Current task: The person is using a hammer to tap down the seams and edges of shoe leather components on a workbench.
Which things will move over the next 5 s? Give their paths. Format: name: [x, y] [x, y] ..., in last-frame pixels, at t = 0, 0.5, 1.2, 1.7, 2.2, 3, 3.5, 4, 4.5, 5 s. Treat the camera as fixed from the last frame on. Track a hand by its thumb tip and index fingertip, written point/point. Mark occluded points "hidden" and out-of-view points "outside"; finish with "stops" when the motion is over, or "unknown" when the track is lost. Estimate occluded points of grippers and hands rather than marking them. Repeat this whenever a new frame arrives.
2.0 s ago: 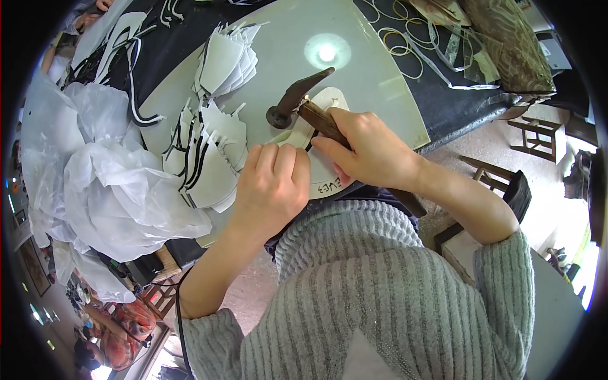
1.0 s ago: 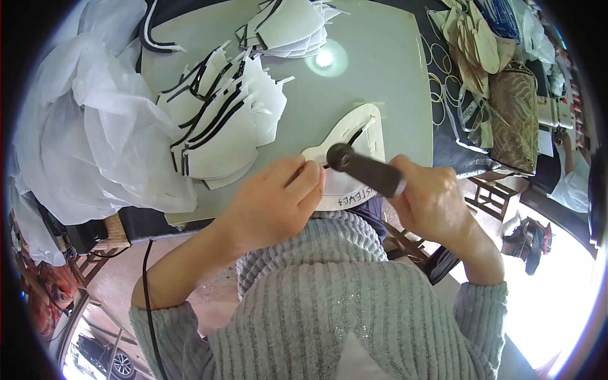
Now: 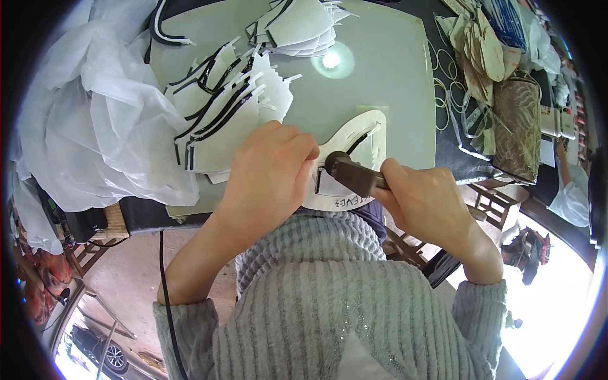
wooden-handled cobbler's hammer: [366, 178] [360, 164] [409, 130] [395, 115] [397, 107] [423, 121] [395, 144] [387, 137] [370, 130] [369, 128]
cream lettered pattern template: [350, 163] [352, 174] [369, 164] [351, 173] [351, 173] [351, 173] [351, 173] [351, 173] [345, 174] [346, 180]
white leather piece with black trim: [344, 173] [341, 180] [357, 156] [304, 146] [235, 142] stops
white leather piece with black trim: [296, 22] [296, 22] [296, 22] [296, 22] [296, 22] [376, 130] [330, 153] [333, 154] [328, 159] [330, 164]
left hand: [305, 160]/[305, 157] [303, 158]/[305, 148] [363, 164]/[336, 162] [267, 116]/[269, 133] [296, 37]/[264, 30] [380, 141]/[361, 120] [327, 161]/[312, 146] [322, 163]/[312, 146] [306, 163]/[291, 164] [305, 171]/[283, 170]
right hand: [367, 193]/[397, 185] [363, 182]/[386, 178] [403, 127]/[392, 149] [387, 121]/[382, 141] [390, 111]/[384, 130] [389, 132]/[391, 118] [370, 167]/[386, 163] [358, 167]/[379, 158] [353, 168]/[377, 154] [352, 166]/[379, 156]

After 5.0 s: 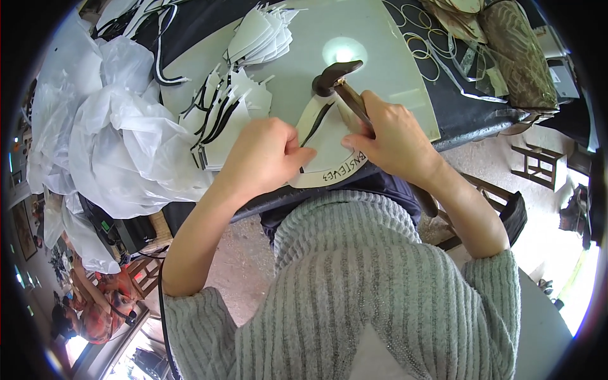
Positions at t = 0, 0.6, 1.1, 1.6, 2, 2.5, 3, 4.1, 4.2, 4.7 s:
wooden-handled cobbler's hammer: [351, 100] [401, 90] [382, 118] [382, 106] [380, 105] [383, 101] [380, 109] [381, 106] [379, 99] [379, 105]
cream lettered pattern template: [328, 147] [337, 131] [339, 131] [341, 123] [344, 121] [346, 124] stops
white leather piece with black trim: [328, 142] [334, 131] [340, 137] [343, 133] [345, 135] stops
left hand: [307, 154]/[286, 158] [343, 183]/[343, 147] [338, 140]/[333, 121] [330, 122]/[325, 114] [328, 127]/[332, 115] [332, 136]/[337, 121] [335, 138]/[338, 122] [330, 129]/[337, 120] [329, 128]/[334, 123] [333, 147]/[332, 127]
right hand: [348, 139]/[370, 122] [392, 108]/[409, 113] [386, 132]/[409, 126] [389, 118]/[412, 110] [387, 119]/[411, 109] [389, 114]/[411, 106] [391, 124]/[408, 108] [384, 112]/[408, 102] [382, 112]/[407, 101] [383, 118]/[407, 103]

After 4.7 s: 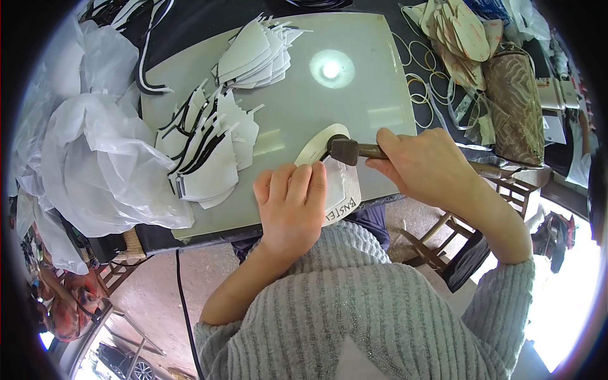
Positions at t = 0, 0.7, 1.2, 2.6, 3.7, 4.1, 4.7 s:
wooden-handled cobbler's hammer: [369, 151] [370, 154] [373, 158] [364, 169] [371, 164] [375, 169] [366, 176]
left hand: [315, 186]/[317, 167] [315, 186]/[319, 171] [314, 184]/[318, 169] [307, 195]/[309, 185] [311, 188]/[320, 174] [314, 197]/[318, 178] [299, 196]/[312, 181]
right hand: [370, 165]/[397, 152] [368, 168]/[396, 159] [373, 176]/[387, 162] [360, 185]/[388, 180] [371, 179]/[396, 173] [369, 187]/[396, 179] [369, 186]/[393, 176]

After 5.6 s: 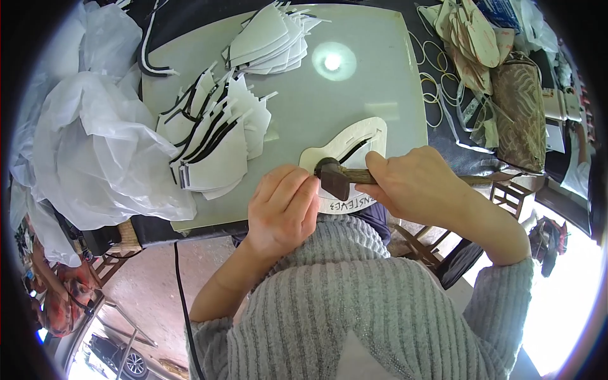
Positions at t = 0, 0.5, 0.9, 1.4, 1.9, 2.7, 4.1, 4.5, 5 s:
wooden-handled cobbler's hammer: [356, 177] [356, 179] [422, 126] [412, 136] [412, 143] [352, 122] [418, 125] [403, 107] [405, 100]
cream lettered pattern template: [350, 164] [348, 162] [343, 167] [351, 164] [340, 132] [325, 154] [341, 132] [344, 150] [344, 150]
white leather piece with black trim: [348, 170] [348, 168] [342, 175] [350, 173] [338, 139] [326, 168] [346, 115] [222, 182] [224, 167]
left hand: [312, 190]/[316, 179] [302, 187]/[304, 181] [315, 195]/[315, 182] [347, 147]/[342, 140] [335, 107]/[330, 87] [294, 193]/[302, 173] [337, 154]/[322, 168] [206, 171]/[203, 190] [253, 28]/[241, 23]
right hand: [363, 188]/[388, 177] [354, 191]/[382, 179] [409, 143]/[424, 151] [409, 150]/[417, 160] [408, 155]/[403, 164] [352, 139]/[366, 134] [384, 141]/[395, 135] [380, 116]/[390, 114] [393, 104]/[390, 108]

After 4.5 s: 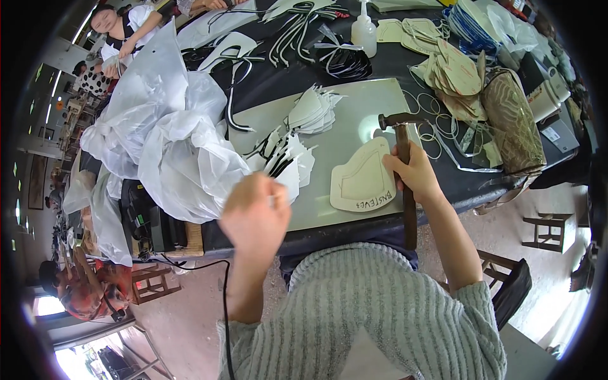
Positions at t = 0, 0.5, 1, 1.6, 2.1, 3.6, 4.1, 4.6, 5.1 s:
wooden-handled cobbler's hammer: [403, 146] [406, 142] [401, 127] [409, 162] [405, 163] [392, 168] [413, 154] [394, 173] [399, 172]
white leather piece with black trim: [306, 109] [304, 110] [366, 145] [363, 179] [360, 182] [360, 185] [367, 184] [365, 189] [367, 191]
left hand: [273, 182]/[269, 193] [300, 105]/[293, 102] [353, 141]/[357, 127] [356, 182]/[345, 184] [352, 184]/[341, 186] [338, 197]/[328, 194] [367, 214]/[367, 183] [359, 211]/[362, 189] [364, 183]/[362, 170]
right hand: [386, 155]/[396, 154] [397, 146]/[397, 152] [385, 124]/[386, 134] [397, 166]/[399, 170] [393, 165]/[395, 168] [380, 173]/[383, 174] [409, 162]/[416, 160] [396, 175]/[414, 171] [399, 183]/[418, 179]

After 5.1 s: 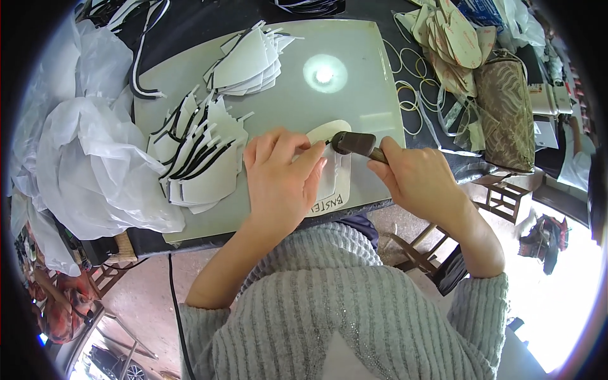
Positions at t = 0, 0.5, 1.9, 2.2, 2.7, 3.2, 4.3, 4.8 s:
wooden-handled cobbler's hammer: [371, 150] [373, 142] [369, 151] [367, 149] [368, 149] [359, 158] [360, 160] [367, 163]
left hand: [321, 163]/[320, 145] [318, 161]/[323, 150] [307, 174]/[310, 157] [309, 180]/[315, 162] [309, 185]/[313, 163] [309, 184]/[312, 164] [302, 184]/[306, 169] [296, 191]/[304, 180]
right hand: [370, 167]/[395, 163] [371, 159]/[397, 156] [367, 164]/[393, 159] [365, 164]/[391, 158] [365, 164]/[390, 160] [356, 174]/[384, 169] [359, 173]/[380, 167] [355, 179]/[381, 175]

